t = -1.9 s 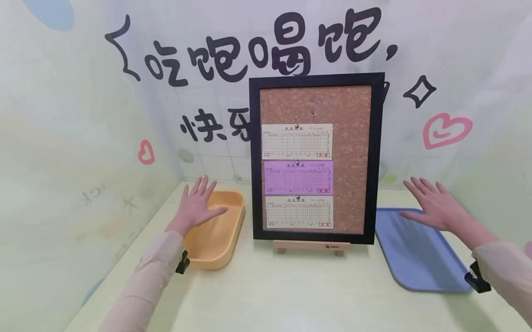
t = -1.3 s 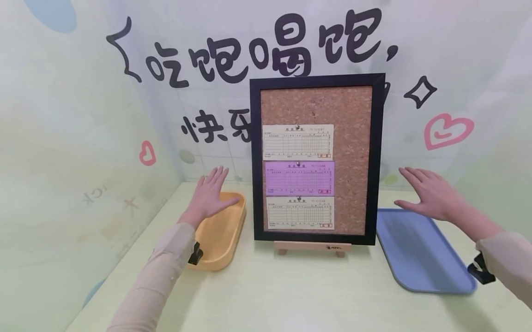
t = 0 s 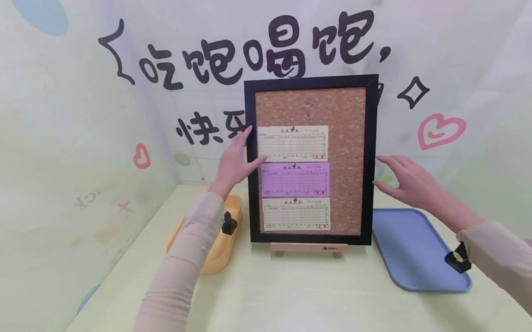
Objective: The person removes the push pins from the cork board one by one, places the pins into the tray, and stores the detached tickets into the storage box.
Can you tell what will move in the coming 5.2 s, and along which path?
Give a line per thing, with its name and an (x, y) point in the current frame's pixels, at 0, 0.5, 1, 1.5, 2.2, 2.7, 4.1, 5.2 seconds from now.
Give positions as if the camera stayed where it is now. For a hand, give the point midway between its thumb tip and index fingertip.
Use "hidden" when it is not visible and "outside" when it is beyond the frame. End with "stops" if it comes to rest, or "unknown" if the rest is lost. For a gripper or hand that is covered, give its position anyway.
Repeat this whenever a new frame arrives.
small dark push pin: (293, 128) (293, 128) (293, 128) (293, 128) (293, 128) (294, 128) (297, 129) (314, 143)
right hand: (368, 172) (338, 158) (302, 141) (289, 130) (288, 130) (287, 127) (289, 132) (306, 147)

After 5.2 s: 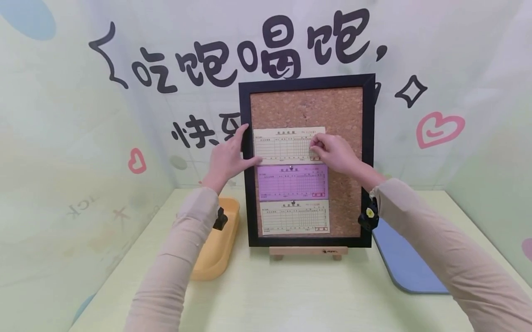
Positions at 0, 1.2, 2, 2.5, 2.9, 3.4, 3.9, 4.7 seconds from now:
cream paper ticket: (289, 146) (290, 146) (291, 147) (291, 146) (283, 147) (271, 154) (247, 174) (202, 204)
small dark push pin: (311, 145) (311, 144) (311, 144) (311, 145) (329, 159) (353, 188) (367, 202) (388, 222)
left hand: (247, 141) (257, 140) (255, 138) (256, 135) (246, 137) (235, 147) (210, 171) (165, 204)
right hand: (302, 149) (303, 149) (302, 148) (303, 149) (321, 161) (345, 192) (359, 207) (379, 225)

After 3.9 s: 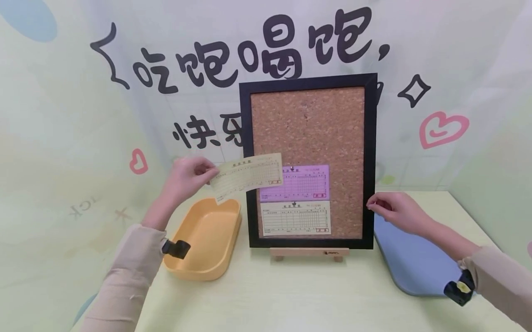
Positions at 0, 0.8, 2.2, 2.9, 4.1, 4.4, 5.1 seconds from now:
cream paper ticket: (247, 175) (202, 204) (210, 234) (219, 241) (216, 228) stops
small dark push pin: (368, 204) (390, 224) (399, 246) (397, 255) stops
left hand: (210, 172) (166, 205) (183, 236) (195, 250) (230, 211) (241, 198) (249, 178)
right hand: (361, 209) (381, 227) (390, 248) (390, 256) (385, 230) (377, 219) (343, 203)

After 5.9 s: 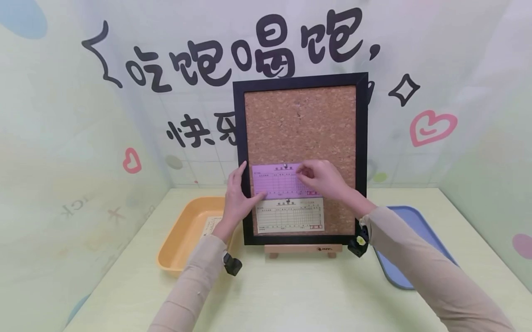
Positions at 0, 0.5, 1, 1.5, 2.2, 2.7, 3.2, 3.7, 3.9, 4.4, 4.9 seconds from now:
small dark push pin: (286, 166) (286, 166) (286, 166) (286, 166) (285, 166) (285, 166) (286, 166) (286, 165) (286, 166) (290, 168) (300, 175)
right hand: (290, 175) (282, 168) (279, 166) (279, 166) (279, 167) (278, 168) (278, 168) (278, 167) (278, 168) (283, 171) (292, 176)

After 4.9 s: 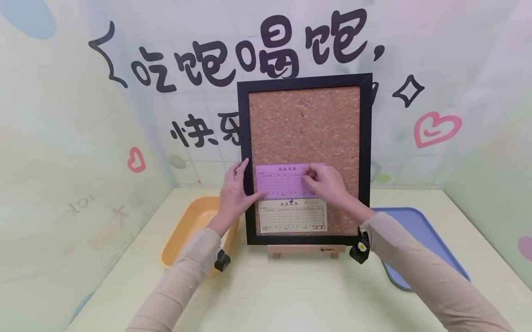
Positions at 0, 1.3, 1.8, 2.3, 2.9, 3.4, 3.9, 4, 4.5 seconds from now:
purple paper ticket: (290, 182) (291, 182) (291, 181) (291, 181) (289, 179) (278, 176) (265, 179) (259, 176) (233, 179)
small dark push pin: (303, 175) (305, 177) (304, 177) (303, 176) (309, 177) (323, 188) (341, 191) (345, 193) (364, 203)
left hand: (250, 176) (256, 173) (256, 170) (256, 169) (251, 170) (238, 173) (225, 179) (218, 179) (194, 187)
right hand: (296, 177) (297, 179) (296, 178) (296, 177) (301, 180) (316, 190) (334, 192) (339, 193) (358, 205)

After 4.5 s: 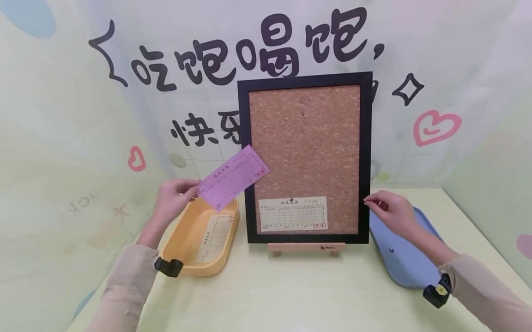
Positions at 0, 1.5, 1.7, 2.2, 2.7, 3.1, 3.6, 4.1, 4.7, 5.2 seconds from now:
purple paper ticket: (234, 178) (203, 234) (207, 231) (216, 231) stops
small dark push pin: (364, 201) (397, 234) (397, 238) (394, 247) (394, 250) (394, 251) (394, 252) (394, 252) hidden hidden
left hand: (195, 186) (173, 237) (178, 241) (190, 246) (192, 247) (187, 244) (205, 228) (238, 215) (253, 205) (254, 205)
right hand: (358, 203) (388, 235) (388, 239) (385, 248) (385, 252) (385, 251) (383, 237) (357, 216) (311, 207) (287, 203)

